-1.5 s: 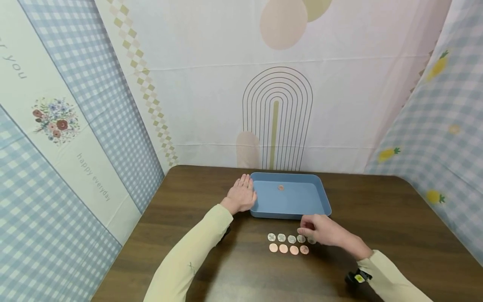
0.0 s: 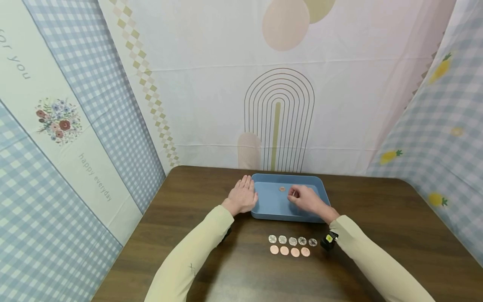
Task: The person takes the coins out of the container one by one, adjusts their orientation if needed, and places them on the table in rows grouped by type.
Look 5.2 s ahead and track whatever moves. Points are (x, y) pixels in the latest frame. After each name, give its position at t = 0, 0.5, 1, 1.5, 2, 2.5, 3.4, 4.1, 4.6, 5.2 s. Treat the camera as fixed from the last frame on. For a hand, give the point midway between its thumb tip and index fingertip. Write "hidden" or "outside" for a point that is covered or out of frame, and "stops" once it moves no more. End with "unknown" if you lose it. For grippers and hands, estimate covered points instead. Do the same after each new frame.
copper coin: (282, 190) (282, 190) (282, 190) (284, 185) (282, 186) (284, 188) (288, 190) (294, 195) (301, 207) (308, 233)
right hand: (290, 198) (287, 191) (284, 186) (284, 184) (283, 185) (286, 187) (288, 188) (295, 194) (302, 206) (310, 232)

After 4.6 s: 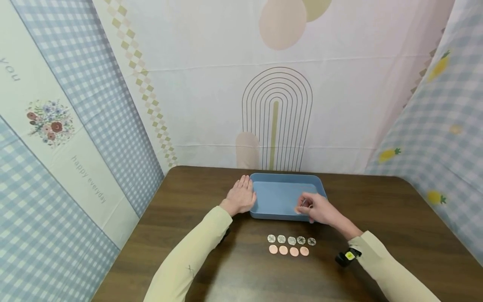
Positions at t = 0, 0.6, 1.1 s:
copper coin: (297, 210) (304, 236) (309, 261)
right hand: (299, 209) (306, 236) (311, 258)

